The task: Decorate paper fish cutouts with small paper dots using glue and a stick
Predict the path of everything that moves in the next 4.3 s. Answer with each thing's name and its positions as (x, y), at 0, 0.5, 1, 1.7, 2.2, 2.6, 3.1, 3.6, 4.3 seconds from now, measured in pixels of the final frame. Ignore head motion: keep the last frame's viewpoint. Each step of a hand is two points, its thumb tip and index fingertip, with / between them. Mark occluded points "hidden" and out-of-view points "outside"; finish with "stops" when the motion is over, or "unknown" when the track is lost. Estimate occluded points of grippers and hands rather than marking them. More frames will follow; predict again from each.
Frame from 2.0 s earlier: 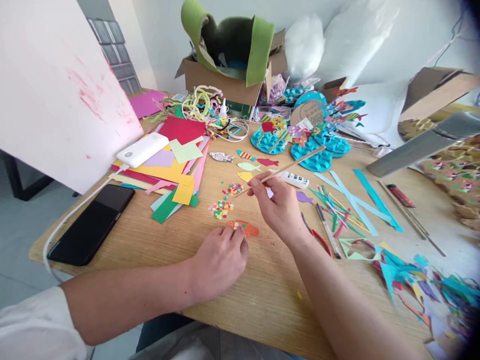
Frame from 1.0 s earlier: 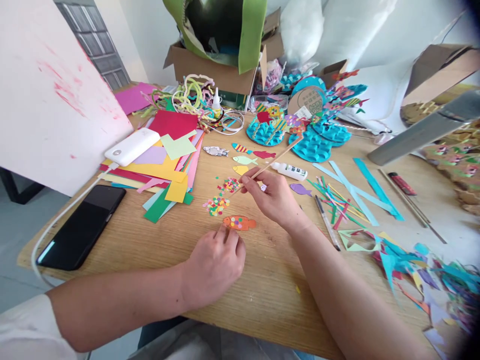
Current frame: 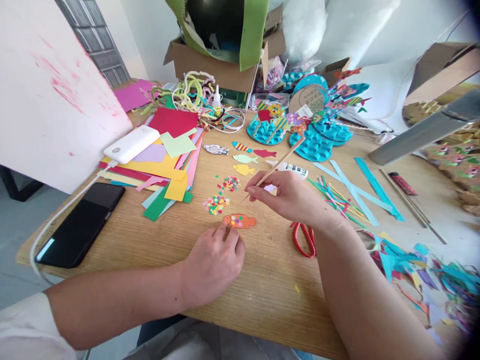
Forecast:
long thin wooden stick: (271, 171) (266, 171) (257, 176) (256, 178) (319, 211) (309, 215) (309, 215) (257, 191) (260, 177)
right hand: (246, 189)/(248, 199) (238, 187)/(241, 200) (229, 188)/(231, 203) (227, 188)/(227, 202) (279, 209)/(272, 220) (271, 216)/(271, 228) (266, 214)/(261, 224) (232, 195)/(229, 207) (244, 174)/(242, 189)

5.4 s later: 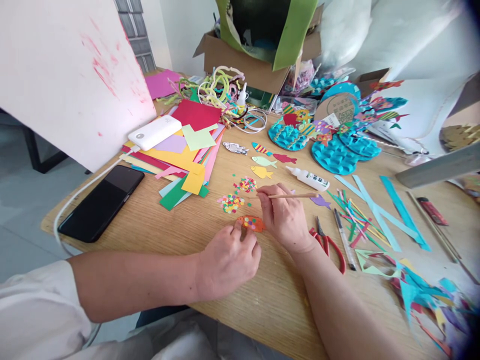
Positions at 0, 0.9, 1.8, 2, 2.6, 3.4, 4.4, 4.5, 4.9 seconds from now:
long thin wooden stick: (279, 197) (278, 191) (331, 241) (330, 241) (325, 238) (325, 238) (325, 233) (325, 233) (336, 223)
left hand: (251, 250)/(249, 243) (252, 251)/(252, 242) (249, 250)/(252, 240) (249, 250)/(252, 240) (249, 250)/(252, 241) (249, 250)/(252, 241) (251, 254)/(258, 234) stops
right hand: (260, 195)/(255, 198) (250, 195)/(244, 199) (289, 231)/(284, 235) (288, 231)/(283, 235) (286, 231)/(281, 236) (287, 231)/(281, 236) (288, 228)/(283, 236) (288, 227)/(283, 236) (300, 219)/(288, 226)

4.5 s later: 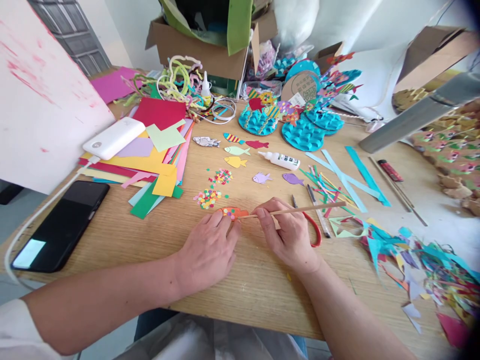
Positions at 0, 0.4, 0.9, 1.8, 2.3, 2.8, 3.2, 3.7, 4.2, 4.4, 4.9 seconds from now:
long thin wooden stick: (291, 211) (300, 199) (294, 188) (255, 161) (253, 162) (248, 168) (255, 162) (247, 170) (241, 176) (238, 179) (265, 167)
left hand: (232, 244)/(238, 224) (232, 243)/(237, 227) (231, 245)/(238, 221) (228, 249)/(239, 224) (239, 266)/(249, 252) (240, 270)/(249, 257) (237, 251)/(242, 230) (235, 245)/(235, 221) (234, 247)/(231, 232) (234, 247)/(230, 235) (233, 245)/(235, 220)
right hand: (259, 212)/(255, 221) (269, 201)/(261, 210) (266, 187)/(260, 197) (228, 173)/(230, 189) (225, 177)/(227, 190) (220, 180)/(225, 197) (227, 173)/(229, 194) (220, 180)/(223, 198) (215, 189)/(217, 204) (212, 191)/(215, 205) (232, 179)/(232, 197)

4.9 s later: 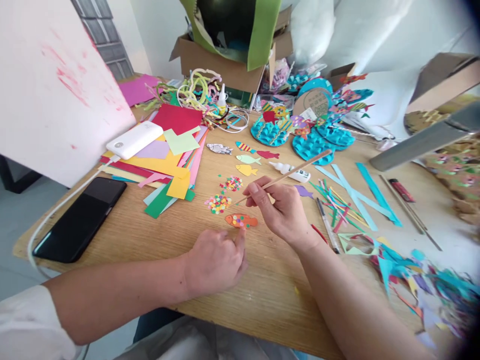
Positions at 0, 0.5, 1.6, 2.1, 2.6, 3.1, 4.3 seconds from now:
long thin wooden stick: (283, 178) (301, 211) (298, 214) (297, 214) (298, 214) (297, 215) (306, 210)
right hand: (250, 187)/(247, 205) (271, 211)/(269, 226) (269, 214)/(266, 228) (270, 214)/(266, 229) (269, 214)/(265, 230) (269, 214)/(267, 230) (277, 208)/(269, 217)

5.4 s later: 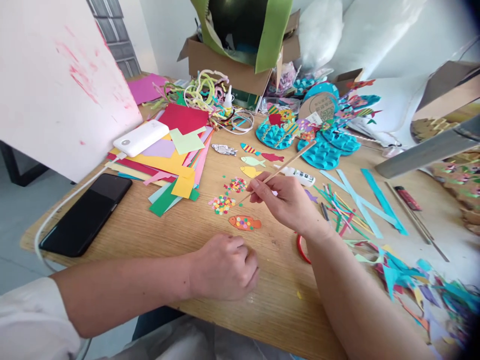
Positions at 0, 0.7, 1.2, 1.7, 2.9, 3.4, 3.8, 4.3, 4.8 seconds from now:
long thin wooden stick: (277, 173) (277, 175) (278, 174) (282, 173) (282, 173) (267, 180) (260, 184) (292, 173) (324, 194)
left hand: (257, 271)/(248, 266) (262, 274)/(253, 264) (260, 266)/(251, 256) (259, 261)/(252, 249) (261, 277)/(255, 266) (260, 275)/(254, 266) (258, 273)/(253, 266) (259, 269)/(254, 262) (260, 262)/(253, 256)
right hand: (249, 181)/(250, 200) (250, 191)/(252, 206) (249, 183)/(250, 200) (253, 184)/(251, 195) (254, 184)/(255, 201) (239, 189)/(244, 207) (237, 191)/(241, 208) (260, 181)/(261, 201) (290, 191)/(281, 209)

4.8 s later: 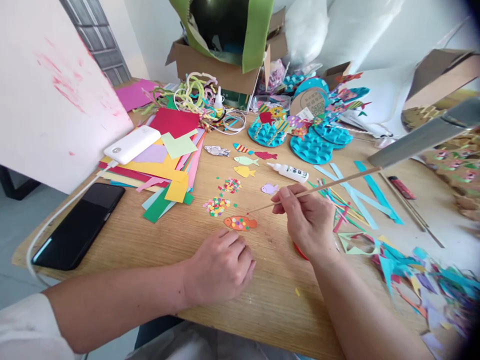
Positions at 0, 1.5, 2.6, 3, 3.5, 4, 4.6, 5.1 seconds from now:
long thin wooden stick: (313, 191) (293, 197) (288, 198) (292, 197) (288, 198) stops
right hand: (280, 190)/(273, 209) (269, 195)/(265, 211) (267, 198)/(266, 216) stops

